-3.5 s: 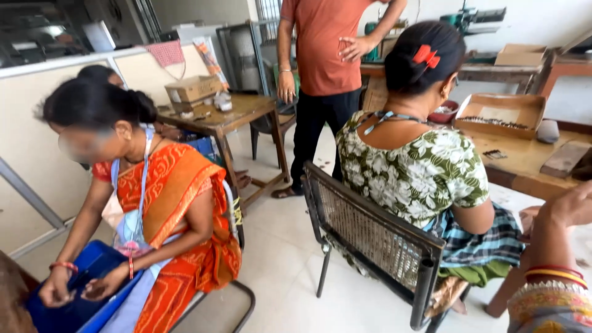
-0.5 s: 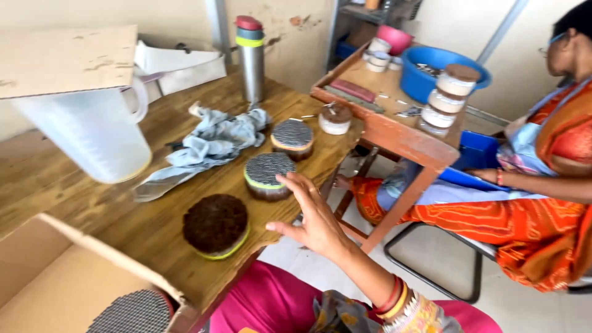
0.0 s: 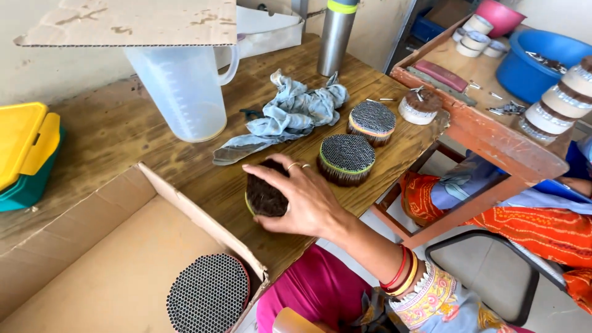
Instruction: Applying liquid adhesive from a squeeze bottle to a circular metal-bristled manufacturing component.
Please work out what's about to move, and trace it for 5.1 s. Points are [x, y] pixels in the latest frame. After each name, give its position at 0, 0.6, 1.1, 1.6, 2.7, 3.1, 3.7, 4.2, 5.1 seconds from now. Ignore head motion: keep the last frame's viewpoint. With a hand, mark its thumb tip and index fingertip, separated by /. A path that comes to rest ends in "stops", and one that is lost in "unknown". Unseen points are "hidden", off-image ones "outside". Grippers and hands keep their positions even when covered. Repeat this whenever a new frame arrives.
squeeze bottle of amber glue with red nozzle: hidden [317, 317] [344, 306] [337, 311] [334, 327] [336, 329] outside outside outside
round bristle bundle with yellow-green band: [268, 191] [398, 306] [402, 321] [388, 318] [392, 314] [388, 319] stops
right hand: [262, 232]/[246, 174] [418, 278]/[385, 277] [431, 329]/[416, 291] outside/[403, 290] outside/[404, 288] outside/[399, 291] outside/[395, 295] stops

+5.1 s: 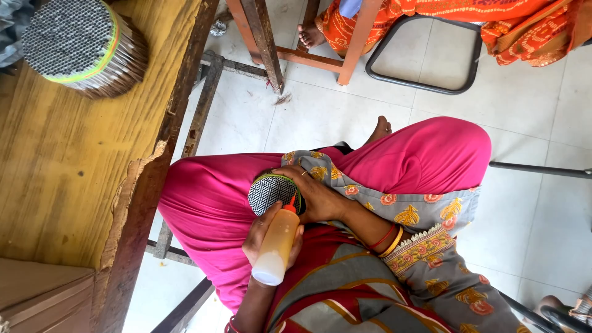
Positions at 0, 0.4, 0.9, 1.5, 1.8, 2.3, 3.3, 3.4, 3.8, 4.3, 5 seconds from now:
squeeze bottle of amber glue with red nozzle: [277, 244] [278, 246] [280, 249] [284, 249] [284, 251] [285, 252] [286, 254] [284, 255] [281, 258] [282, 247] [282, 251]
left hand: [301, 225]/[277, 206] [303, 227]/[280, 206] [304, 229]/[283, 208] [305, 228]/[286, 210] [306, 231]/[287, 211] [306, 231]/[290, 216] [308, 233]/[290, 216] [308, 234]/[291, 219] [308, 236]/[288, 217] [305, 224]/[284, 208] [307, 228]/[284, 211]

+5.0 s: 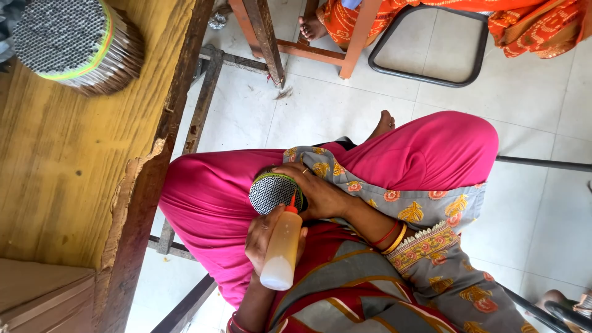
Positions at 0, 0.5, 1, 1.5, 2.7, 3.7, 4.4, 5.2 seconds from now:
left hand: [307, 224]/[282, 209] [306, 226]/[286, 212] [306, 227]/[284, 209] [307, 229]/[285, 209] [308, 230]/[289, 215] [308, 234]/[287, 215] [309, 237]/[287, 218] [306, 238]/[287, 218]

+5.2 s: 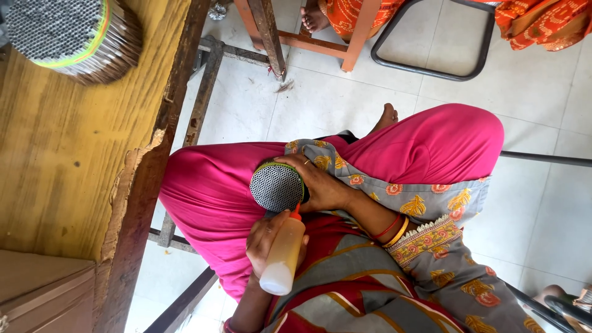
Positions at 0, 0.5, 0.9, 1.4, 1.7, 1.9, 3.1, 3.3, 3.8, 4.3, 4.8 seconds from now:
squeeze bottle of amber glue with red nozzle: [283, 253] [284, 238] [282, 240] [285, 237] [284, 241] [285, 242] [285, 240] [286, 242] [286, 240] [286, 244] [286, 246]
left hand: [308, 233]/[289, 213] [302, 217]/[281, 198] [303, 220]/[282, 202] [304, 217]/[279, 198] [303, 220]/[281, 201] [303, 220]/[280, 201] [305, 219]/[286, 207] [305, 222]/[286, 208] [304, 221]/[282, 205] [306, 223]/[284, 207] [306, 225]/[284, 209]

